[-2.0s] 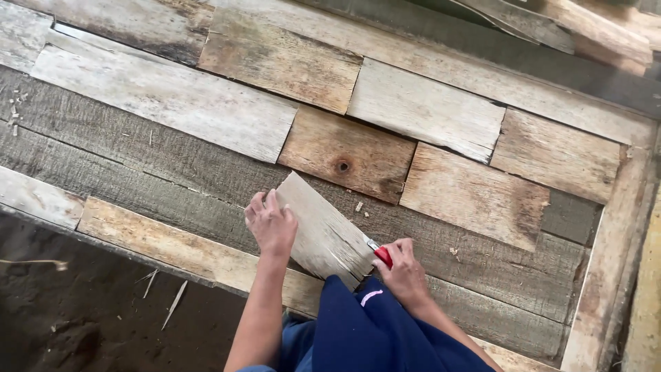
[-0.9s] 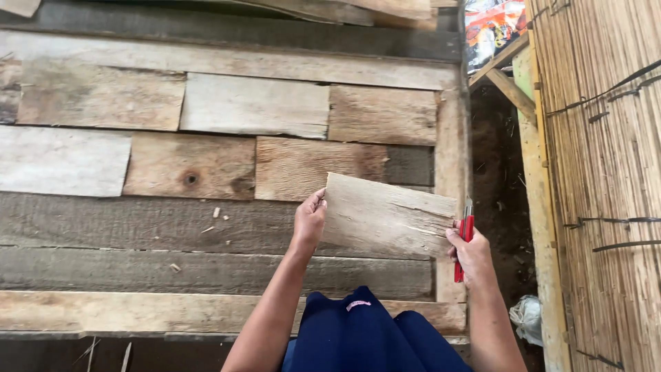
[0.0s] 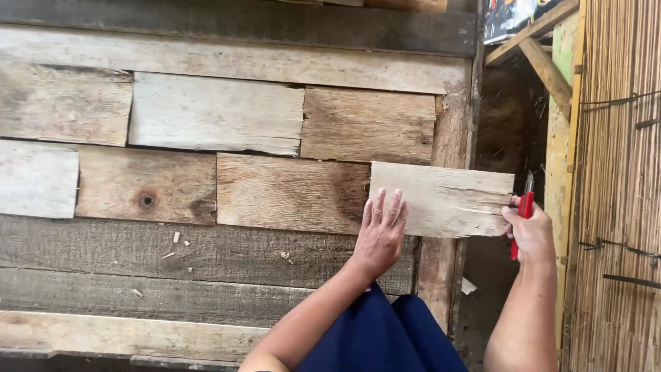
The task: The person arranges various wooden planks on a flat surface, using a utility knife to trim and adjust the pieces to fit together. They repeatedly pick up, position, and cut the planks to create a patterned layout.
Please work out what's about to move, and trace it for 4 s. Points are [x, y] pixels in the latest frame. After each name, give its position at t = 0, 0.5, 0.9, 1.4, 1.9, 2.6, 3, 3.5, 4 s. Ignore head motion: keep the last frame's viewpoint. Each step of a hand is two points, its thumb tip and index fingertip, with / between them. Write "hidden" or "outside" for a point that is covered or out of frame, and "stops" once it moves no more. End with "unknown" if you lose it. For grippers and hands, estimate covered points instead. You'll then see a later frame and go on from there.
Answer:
red utility knife: [525, 212] [523, 207] [522, 205] [470, 208] [435, 210] [433, 210] [433, 221] [433, 259] [430, 283]
left hand: [401, 231]/[407, 204] [418, 226]/[417, 194] [417, 226]/[418, 195] [423, 217]/[420, 193] [420, 217]/[424, 185] [415, 224]/[422, 186] [414, 223]/[421, 185] [414, 223]/[420, 185] [418, 231]/[421, 184]
right hand: [504, 211]/[508, 202] [504, 207]/[509, 200] [504, 207]/[508, 200] [462, 197]/[466, 198] [430, 188]/[440, 190] [429, 188]/[435, 191] [430, 196]/[433, 199] [430, 232]/[432, 238] [422, 256]/[431, 260]

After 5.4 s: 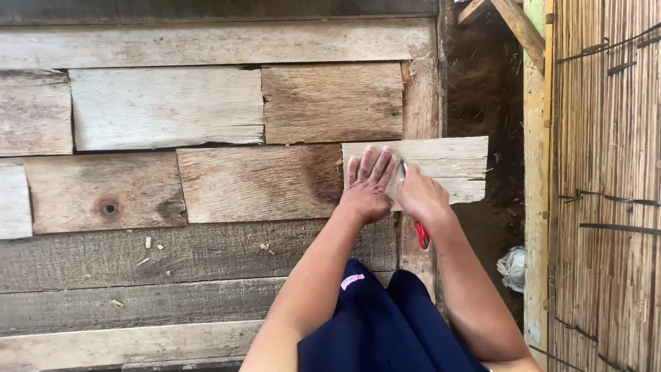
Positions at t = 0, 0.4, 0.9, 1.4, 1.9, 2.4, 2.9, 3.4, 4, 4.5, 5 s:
red utility knife: [415, 210] [413, 234] [410, 240] [410, 226] [409, 249] [407, 260] [409, 232] [409, 248] [404, 258] [402, 263] [408, 201]
pale wood veneer piece: [415, 174] [415, 172] [408, 172] [414, 172] [414, 171] [414, 172] [414, 172] [413, 172] [372, 173] [352, 163] [378, 188]
wide veneer offcut: hidden hidden [449, 183] [449, 183] [449, 183] [449, 183] [449, 183] [449, 183] [449, 183] [387, 180] [354, 155]
left hand: [389, 199]/[393, 160] [391, 199]/[394, 160] [390, 208]/[396, 158] [398, 194]/[400, 160] [398, 194]/[400, 160] [400, 207]/[400, 161] [400, 201]/[400, 163] [397, 203]/[399, 161] [400, 206]/[399, 162] [394, 208]/[398, 166] [396, 202]/[395, 200]
right hand: [402, 182]/[408, 183] [402, 200]/[407, 204] [399, 210]/[408, 210] [404, 201]/[410, 205] [406, 214]/[410, 217] [403, 230]/[410, 234] [402, 204]/[410, 204] [403, 216]/[409, 217] [402, 222]/[409, 225] [395, 231]/[403, 228] [396, 169]/[402, 170]

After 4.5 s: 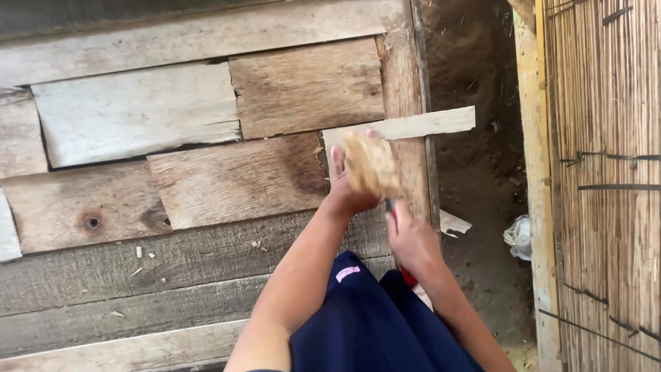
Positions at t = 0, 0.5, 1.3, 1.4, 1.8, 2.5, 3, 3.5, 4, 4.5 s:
red utility knife: [400, 246] [400, 182] [400, 177] [401, 180] [404, 211] [384, 253] stops
pale wood veneer piece: [336, 150] [366, 173] [374, 178] [375, 178] [377, 176] [378, 170] [338, 169] [353, 150] [355, 166] [356, 166]
wide veneer offcut: [370, 163] [335, 141] [335, 141] [335, 141] [335, 141] [335, 141] [328, 130] [371, 127] [468, 179] hidden
narrow pale veneer offcut: [430, 123] [430, 123] [430, 123] [430, 123] [430, 123] [420, 115] [333, 144] [376, 132] [459, 162] hidden
left hand: [384, 191]/[384, 147] [385, 185]/[385, 183] [382, 192]/[373, 193] [385, 194]/[375, 193] [383, 186]/[373, 188] [378, 191]/[372, 182] [367, 190]/[366, 164] [374, 189]/[376, 144] [349, 199]/[362, 172] [334, 200]/[325, 169]
right hand: [386, 215]/[394, 211] [380, 150]/[388, 152] [383, 147]/[390, 147] [383, 151]/[393, 150] [390, 189]/[399, 192] [404, 116]/[420, 104] [336, 161]/[337, 142] [378, 141]/[367, 113] [455, 191]/[463, 183] [365, 206]/[368, 181]

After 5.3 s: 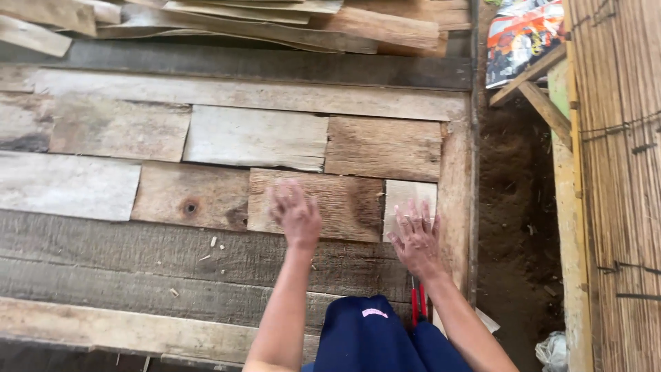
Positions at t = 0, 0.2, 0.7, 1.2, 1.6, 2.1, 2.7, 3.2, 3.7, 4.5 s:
red utility knife: [418, 300] [418, 300] [418, 300] [418, 300] [418, 300] [419, 279] [420, 259] [416, 256] [415, 261] [416, 262]
left hand: [314, 197]/[294, 179] [274, 201]/[248, 190] [276, 200]/[251, 189] [277, 201]/[255, 186] [276, 199]/[258, 178] [277, 197]/[261, 180] [322, 218]/[312, 198] [262, 214]/[233, 200] [251, 231]/[225, 227] [244, 234]/[221, 226]
right hand: [386, 234]/[393, 209] [362, 245]/[367, 212] [360, 244]/[365, 211] [358, 242]/[366, 212] [399, 272]/[415, 267] [406, 277]/[408, 262] [360, 238]/[365, 211] [349, 244]/[355, 212] stops

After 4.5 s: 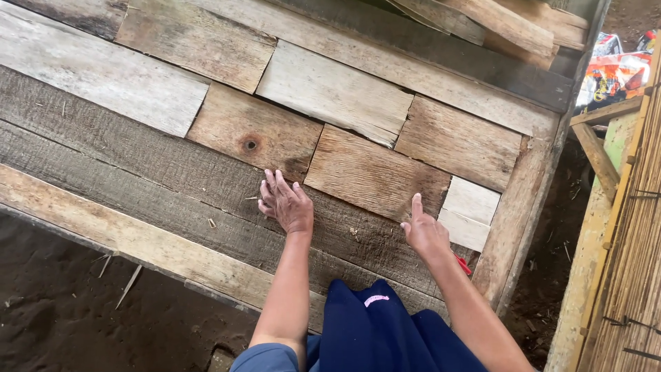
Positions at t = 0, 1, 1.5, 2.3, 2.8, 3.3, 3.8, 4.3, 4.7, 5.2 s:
red utility knife: [459, 262] [442, 289] [435, 301] [182, 359] outside outside outside outside outside outside
left hand: [297, 186]/[277, 172] [360, 237]/[358, 229] [361, 253]/[364, 248] [254, 325]/[263, 318] [29, 313]/[40, 313] outside outside outside outside outside
right hand: [403, 227]/[416, 198] [407, 264]/[417, 233] [414, 282]/[410, 272] [264, 303]/[270, 281] [55, 287]/[62, 270] outside outside outside outside outside

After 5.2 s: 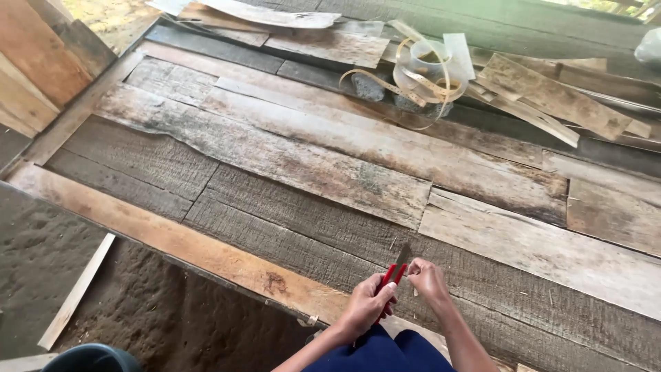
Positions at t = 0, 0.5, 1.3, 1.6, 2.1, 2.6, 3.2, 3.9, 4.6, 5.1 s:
red utility knife: [390, 279] [406, 275] [440, 298] [474, 310] outside outside outside hidden hidden hidden
stack of veneer strips: [625, 103] [625, 103] [625, 103] [625, 103] [625, 103] [625, 103] [625, 103] [625, 103] [625, 103] outside
left hand: [393, 284]/[396, 288] [408, 280]/[413, 282] [441, 304]/[447, 304] [480, 314]/[485, 302] outside outside outside outside unknown
right hand: [413, 279]/[410, 277] [391, 297]/[396, 308] [407, 338]/[410, 339] [462, 354]/[462, 331] outside outside outside outside outside outside

